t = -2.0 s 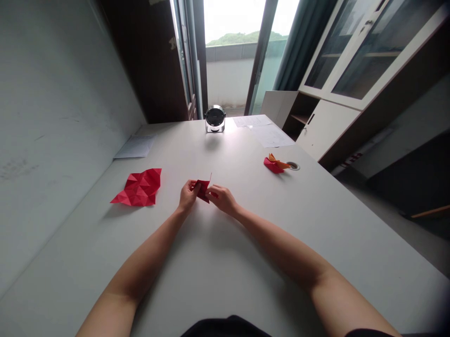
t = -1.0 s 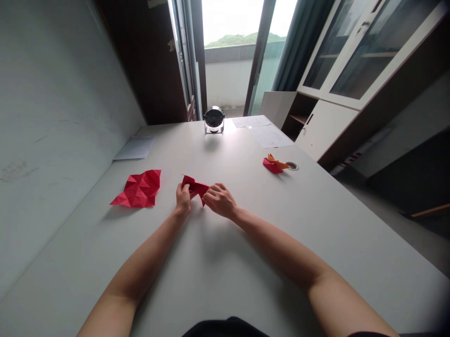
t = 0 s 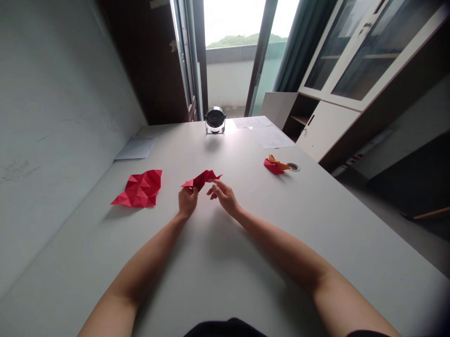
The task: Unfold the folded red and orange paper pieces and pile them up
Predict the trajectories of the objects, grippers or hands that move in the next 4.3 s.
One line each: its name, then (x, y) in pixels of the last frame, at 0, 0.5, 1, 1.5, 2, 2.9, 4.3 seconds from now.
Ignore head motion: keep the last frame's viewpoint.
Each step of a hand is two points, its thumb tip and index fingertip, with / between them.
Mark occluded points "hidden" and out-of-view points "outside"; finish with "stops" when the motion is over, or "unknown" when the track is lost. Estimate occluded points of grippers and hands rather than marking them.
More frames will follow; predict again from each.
red origami paper: (202, 179) (205, 184) (207, 185) (210, 185) (210, 182) (208, 184) (207, 177)
left hand: (196, 187)/(198, 189) (202, 189)/(202, 190) (206, 189)/(208, 189) (208, 191)/(211, 190) (201, 187)/(194, 180) (200, 187)/(200, 185) (186, 182)/(185, 186)
right hand: (214, 185)/(208, 182) (209, 189)/(207, 188) (213, 185)/(212, 188) (217, 185)/(215, 187) (219, 184)/(220, 187) (214, 190)/(216, 193) (227, 181)/(226, 183)

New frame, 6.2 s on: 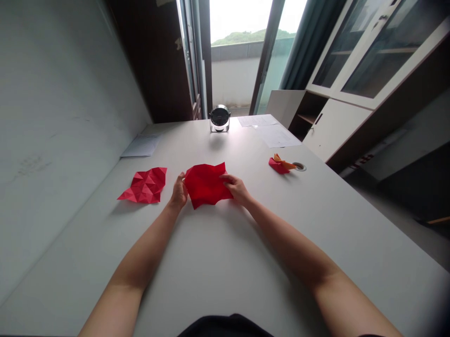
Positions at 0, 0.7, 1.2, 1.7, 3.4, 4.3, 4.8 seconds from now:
red origami paper: (207, 184) (140, 180) (145, 186) (145, 197) (143, 194) (148, 190) (150, 187)
right hand: (226, 184)/(220, 178) (218, 186)/(214, 182) (217, 186)/(214, 183) (217, 186)/(214, 185) stops

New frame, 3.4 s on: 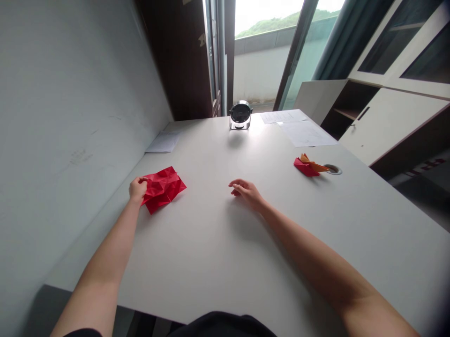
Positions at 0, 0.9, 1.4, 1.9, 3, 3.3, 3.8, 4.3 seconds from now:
red origami paper: (162, 188) (167, 185) (169, 182) (161, 177) (155, 182) stops
red origami paper: (304, 168) (304, 168) (304, 168) (304, 168) (228, 178) (224, 184) stops
left hand: (149, 184)/(147, 181) (159, 184)/(156, 177) (178, 187)/(173, 180) (168, 182)/(165, 177) (219, 181)/(222, 179) (215, 184)/(217, 181) (218, 186)/(220, 185) (218, 182)/(219, 184)
right hand: (233, 185)/(230, 186) (233, 186)/(230, 187) (233, 186)/(230, 187) (278, 168)/(275, 166) (243, 185)/(239, 185) (237, 187)/(233, 187) (235, 191)/(231, 190) (234, 191)/(233, 191)

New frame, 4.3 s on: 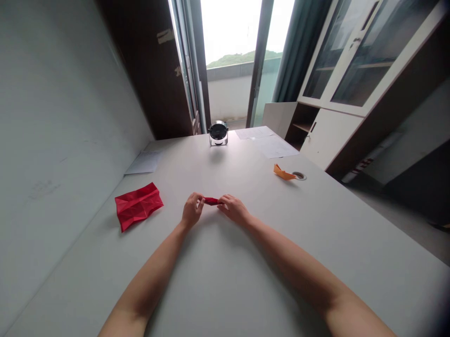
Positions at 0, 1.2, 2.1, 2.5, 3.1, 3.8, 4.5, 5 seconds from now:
red origami paper: (212, 201) (211, 203) (207, 204) (219, 208) (224, 207) (216, 202) (216, 199) (217, 195)
left hand: (203, 200)/(204, 201) (203, 196)/(203, 199) (195, 195)/(193, 200) (216, 207)/(214, 208) (225, 214)/(222, 215) (216, 208)/(213, 207) (214, 203)/(212, 203) (209, 200)/(208, 201)
right hand: (219, 206)/(218, 206) (221, 205)/(220, 206) (227, 199)/(224, 200) (230, 196)/(229, 197) (229, 197)/(229, 198) (222, 199)/(224, 201) (218, 203)/(217, 198) (224, 197)/(222, 196)

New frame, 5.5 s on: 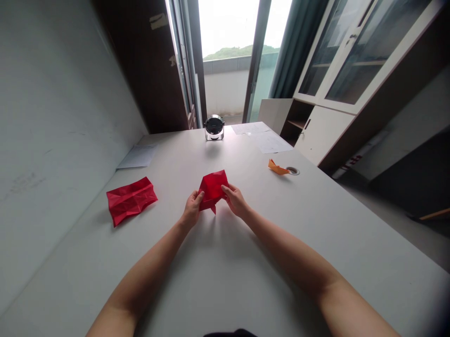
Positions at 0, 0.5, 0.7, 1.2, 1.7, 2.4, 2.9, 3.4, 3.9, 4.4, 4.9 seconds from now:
red origami paper: (213, 189) (210, 189) (211, 187) (212, 189) (210, 186) (210, 187) (214, 191) (213, 201) (213, 198) (211, 198) (205, 209)
left hand: (203, 192)/(203, 195) (200, 190)/(200, 193) (201, 191)/(200, 191) (202, 192)/(200, 190) (210, 199)/(205, 196) (206, 196)/(202, 199) (202, 194)/(197, 190) (207, 198)/(209, 193) (204, 194)/(205, 190) (196, 190)/(196, 189) (194, 193)/(194, 192)
right hand: (223, 186)/(219, 187) (216, 194)/(212, 193) (217, 193)/(214, 191) (219, 190)/(216, 190) (215, 195)/(213, 196) (220, 189)/(220, 191) (227, 184)/(228, 188) (223, 188)/(226, 192) (225, 186)/(225, 189) (229, 183)/(226, 185) (229, 186)/(225, 186)

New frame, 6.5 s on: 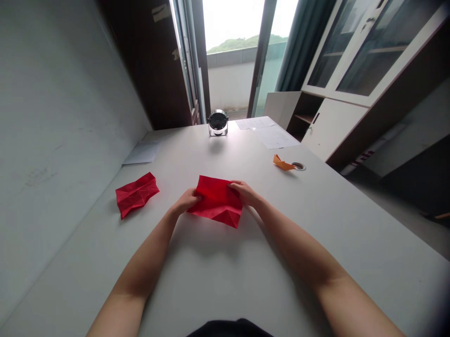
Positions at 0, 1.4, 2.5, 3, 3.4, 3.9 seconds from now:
red origami paper: (217, 200) (119, 174) (140, 192) (135, 188) stops
orange origami paper: (283, 165) (283, 165) (283, 165) (283, 164) (250, 167) (207, 189)
left hand: (204, 200)/(208, 196) (117, 182)/(119, 178) (156, 203)/(153, 189) (153, 196)/(149, 185) (179, 192)/(181, 187) (198, 190)/(200, 186)
right hand: (228, 186)/(226, 188) (229, 181)/(226, 185) (244, 171)/(243, 174) (284, 167)/(292, 162) (255, 172)/(254, 172) (217, 191)/(212, 191)

